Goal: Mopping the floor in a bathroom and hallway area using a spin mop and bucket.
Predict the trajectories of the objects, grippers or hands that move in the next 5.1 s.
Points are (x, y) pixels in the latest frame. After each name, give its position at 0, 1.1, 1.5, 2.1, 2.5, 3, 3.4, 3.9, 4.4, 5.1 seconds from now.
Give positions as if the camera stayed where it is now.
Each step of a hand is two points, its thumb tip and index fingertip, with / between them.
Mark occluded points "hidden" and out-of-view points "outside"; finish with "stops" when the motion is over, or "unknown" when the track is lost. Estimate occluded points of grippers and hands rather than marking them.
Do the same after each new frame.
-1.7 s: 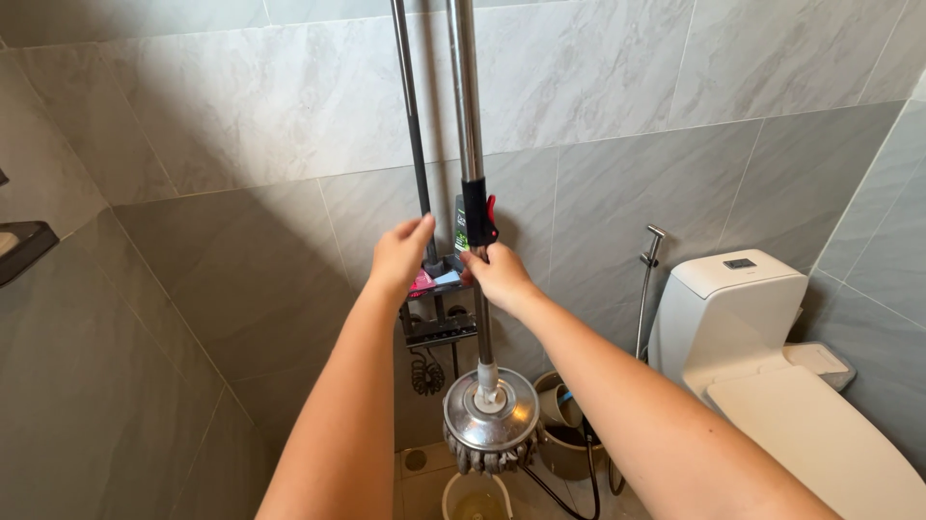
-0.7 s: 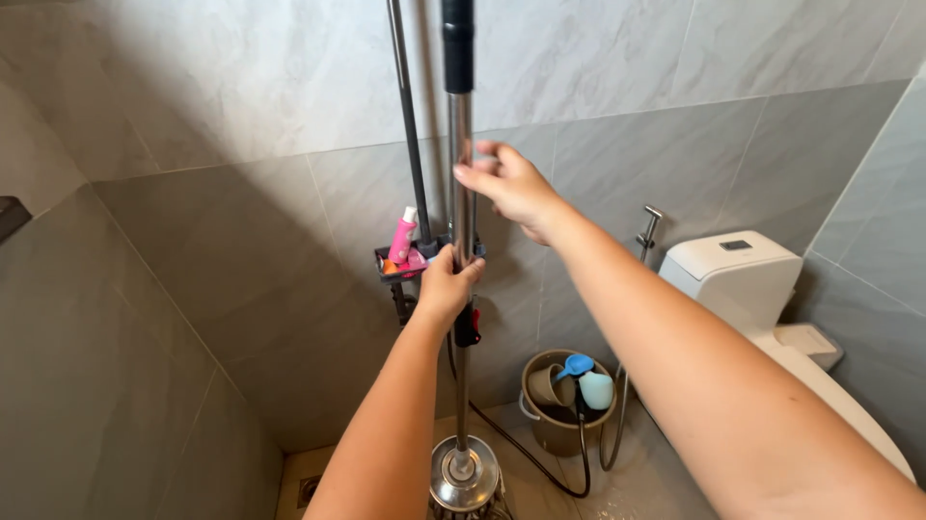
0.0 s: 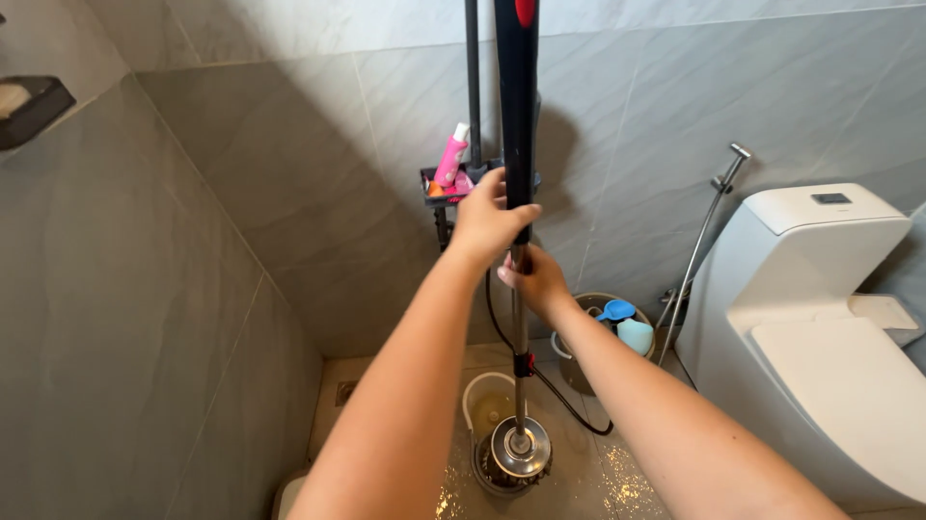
spin mop with red-tipped black and steel handle: (519, 311) (525, 344) (524, 348) (526, 365) (526, 369) (534, 367) (532, 385) (524, 387) (533, 411) (504, 356)
left hand: (532, 211)/(519, 176) (565, 268)/(549, 247) (558, 269)/(543, 251) (559, 301)/(543, 282) (554, 324)/(540, 307) (568, 300)/(564, 301) (564, 325)/(559, 320) (548, 372)/(542, 352) (534, 420)/(532, 390) (538, 280)/(527, 255)
right hand: (501, 272)/(510, 266) (525, 316)/(524, 312) (522, 320)/(520, 307) (538, 338)/(536, 324) (530, 240)/(530, 211) (532, 253)/(536, 253) (540, 284)/(539, 278) (521, 351)/(523, 343) (518, 392)/(523, 383) (494, 238)/(506, 237)

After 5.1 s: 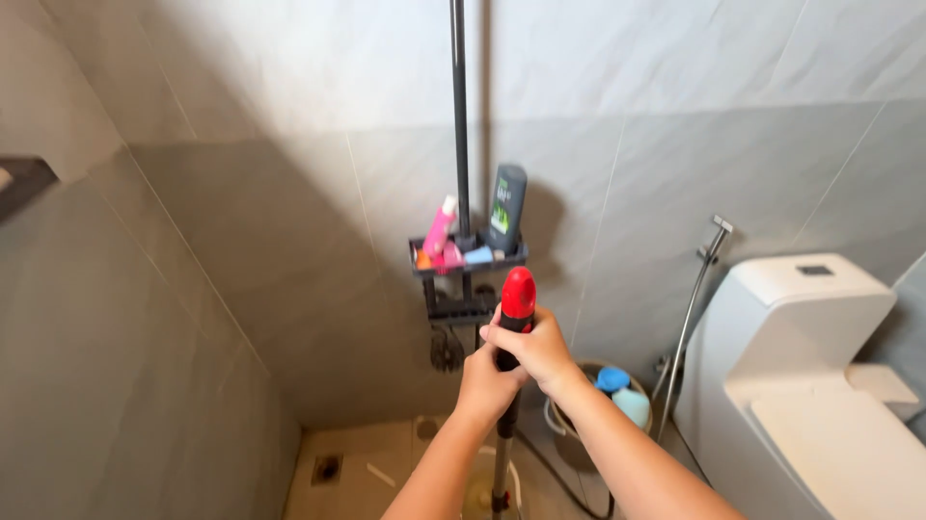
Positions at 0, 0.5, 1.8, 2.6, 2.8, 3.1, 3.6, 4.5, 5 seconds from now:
spin mop with red-tipped black and steel handle: (503, 451) (493, 472) (501, 451) (505, 459) (508, 459) (506, 459) (504, 469) (496, 474) (505, 460)
left hand: (530, 366)/(517, 341) (532, 314)/(518, 295) (540, 328)/(517, 297) (543, 360)/(537, 338) (554, 360)/(546, 343) (557, 360)/(548, 346) (533, 344)/(525, 319) (536, 367)/(524, 342) (531, 367)/(528, 351)
right hand: (486, 331)/(498, 328) (464, 297)/(481, 292) (504, 292)/(513, 278) (495, 305)/(508, 318) (502, 308)/(521, 320) (506, 310)/(524, 321) (480, 292)/(495, 304) (474, 303)/(492, 314) (480, 227)/(499, 252)

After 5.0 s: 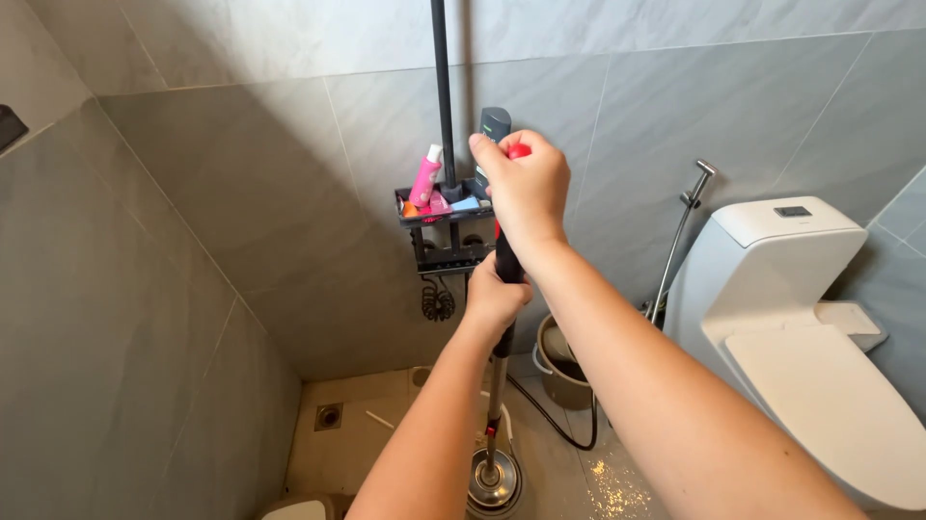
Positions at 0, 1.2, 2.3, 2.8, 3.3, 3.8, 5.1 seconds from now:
spin mop with red-tipped black and steel handle: (499, 371) (491, 374) (496, 369) (490, 373) (492, 402) (516, 412) (502, 375)
left hand: (528, 289)/(526, 273) (519, 318)/(512, 307) (522, 289)/(515, 270) (515, 314)/(509, 304) (512, 344)/(510, 332) (543, 369)/(540, 344) (526, 303)/(527, 290)
right hand: (475, 137)/(496, 165) (483, 235)/(480, 224) (472, 177)/(504, 166) (474, 232)/(481, 231) (467, 286)/(468, 279) (523, 312)/(523, 302) (493, 214)/(497, 218)

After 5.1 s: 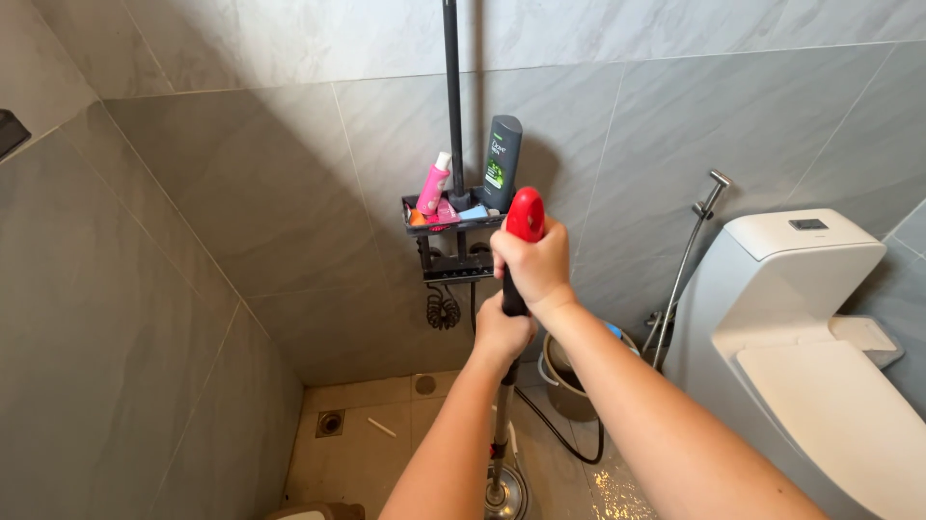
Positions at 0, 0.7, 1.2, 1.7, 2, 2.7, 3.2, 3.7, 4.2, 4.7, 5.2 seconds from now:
spin mop with red-tipped black and steel handle: (505, 399) (501, 403) (512, 411) (514, 417) (505, 406) (505, 404) (504, 406) (510, 399) (510, 399) (514, 426) (500, 428)
left hand: (529, 324)/(530, 311) (529, 359)/(523, 338) (537, 359)/(532, 336) (562, 317)/(538, 291) (534, 326)/(515, 301) (534, 323)/(522, 303) (538, 324)/(521, 301) (548, 320)/(532, 303) (534, 333)/(518, 296) (535, 383)/(522, 351) (516, 410)/(519, 405)
right hand: (498, 236)/(502, 240) (499, 297)/(497, 283) (509, 292)/(510, 287) (523, 215)/(531, 226) (495, 236)/(522, 223) (498, 269)/(499, 232) (472, 260)/(506, 241) (509, 278)/(512, 276) (506, 300)/(512, 283) (506, 360)/(511, 346) (488, 398)/(491, 384)

